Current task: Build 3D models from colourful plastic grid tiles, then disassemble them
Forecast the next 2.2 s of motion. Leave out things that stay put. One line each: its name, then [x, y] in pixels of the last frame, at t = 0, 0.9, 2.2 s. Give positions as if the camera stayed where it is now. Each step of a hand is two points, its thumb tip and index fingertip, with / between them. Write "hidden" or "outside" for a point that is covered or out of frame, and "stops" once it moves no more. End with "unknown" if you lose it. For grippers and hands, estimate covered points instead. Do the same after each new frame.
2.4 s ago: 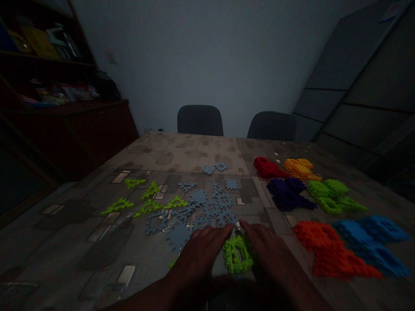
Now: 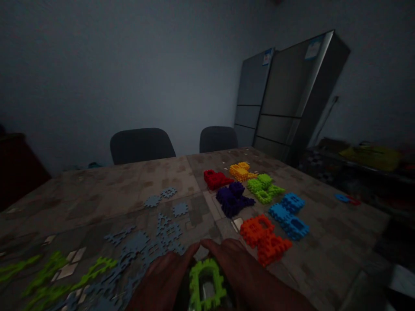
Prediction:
stack of lime green square tiles with arch opening: [207, 284] [266, 188] [263, 193]
left hand: [195, 305]/[202, 250] [267, 197]/[262, 183] [261, 201]/[259, 184]
right hand: outside/[196, 246] [273, 198]/[260, 186] [271, 198]/[259, 187]

